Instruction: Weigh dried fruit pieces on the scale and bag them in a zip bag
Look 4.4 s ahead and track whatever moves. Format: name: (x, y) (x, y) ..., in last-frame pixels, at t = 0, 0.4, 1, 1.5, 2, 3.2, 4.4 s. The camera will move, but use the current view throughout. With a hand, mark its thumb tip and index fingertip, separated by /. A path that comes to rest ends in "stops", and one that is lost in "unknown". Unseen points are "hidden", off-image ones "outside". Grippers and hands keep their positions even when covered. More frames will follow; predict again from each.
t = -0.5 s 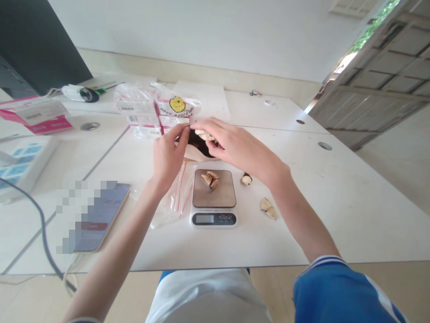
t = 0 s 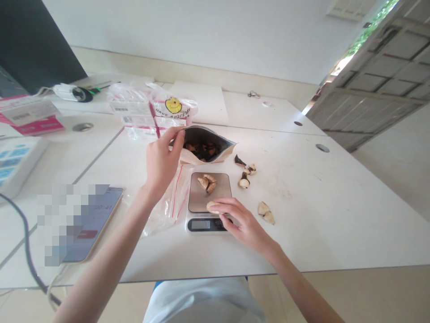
brown paper pouch: (205, 146) (206, 146) (207, 147) (206, 146) (206, 146) (202, 129) (202, 129)
clear zip bag with red seal: (169, 202) (169, 202) (169, 202) (169, 202) (169, 202) (167, 194) (179, 201)
round cream dried fruit piece: (214, 207) (206, 197) stops
pale wedge-shaped dried fruit piece: (266, 213) (266, 213) (238, 194) (222, 193) stops
left hand: (183, 133)/(187, 131) (183, 133)/(187, 131) (184, 135)/(188, 132) (183, 134)/(187, 131) (183, 132)/(187, 131) (179, 196)/(181, 183) (175, 217)/(177, 216)
right hand: (222, 216)/(209, 208) (232, 214)/(219, 203) (234, 198)/(238, 189) (258, 210)/(253, 209) (256, 211)/(252, 210) (255, 210)/(251, 211) (177, 217)/(186, 220)

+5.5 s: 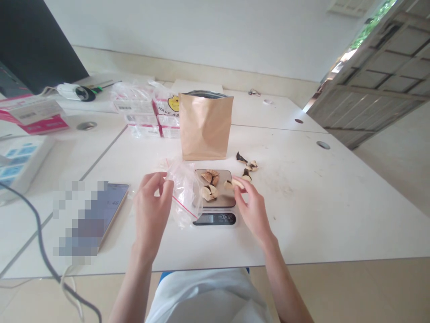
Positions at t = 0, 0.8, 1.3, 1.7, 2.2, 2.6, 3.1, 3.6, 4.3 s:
clear zip bag with red seal: (183, 194) (179, 193) (179, 196) (178, 200) (174, 206) (203, 196) (207, 211) (215, 216) (214, 215)
brown dried fruit piece: (210, 178) (210, 178) (210, 178) (211, 177) (178, 208) (205, 206) (185, 223) (191, 224) (194, 223)
round cream dried fruit piece: (210, 192) (208, 191) (175, 204) (177, 207) (172, 226) (197, 223) (228, 218) (233, 224) (232, 223)
pale wedge-shaped dried fruit piece: (232, 186) (179, 200) (175, 216) (178, 222) (191, 221) (201, 220) (213, 219) (217, 223) (216, 222)
left hand: (167, 183)/(168, 195) (159, 186)/(169, 178) (157, 192)/(154, 207) (158, 192)/(148, 209) (152, 188)/(155, 198) (163, 198)/(163, 197) (174, 195)/(179, 198) (180, 196)/(182, 198) (181, 199)/(188, 208)
right hand: (234, 188)/(232, 178) (210, 197)/(207, 187) (213, 176)/(207, 166) (211, 183)/(211, 171) (199, 211)/(202, 177) (216, 198)/(207, 190) (240, 193)/(226, 199) (255, 199)/(241, 205) (247, 200)/(238, 201)

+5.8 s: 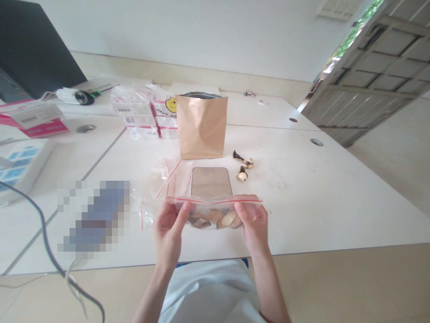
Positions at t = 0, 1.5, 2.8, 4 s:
clear zip bag with red seal: (214, 212) (212, 215) (212, 216) (208, 218)
round cream dried fruit piece: (230, 219) (230, 221) (226, 222) (220, 224)
left hand: (188, 203)/(187, 205) (171, 211)/(186, 208) (186, 206)/(188, 207) (197, 211)/(199, 214)
right hand: (235, 201)/(231, 201) (237, 205)/(231, 207) (233, 202)/(231, 208) (213, 209)/(211, 210)

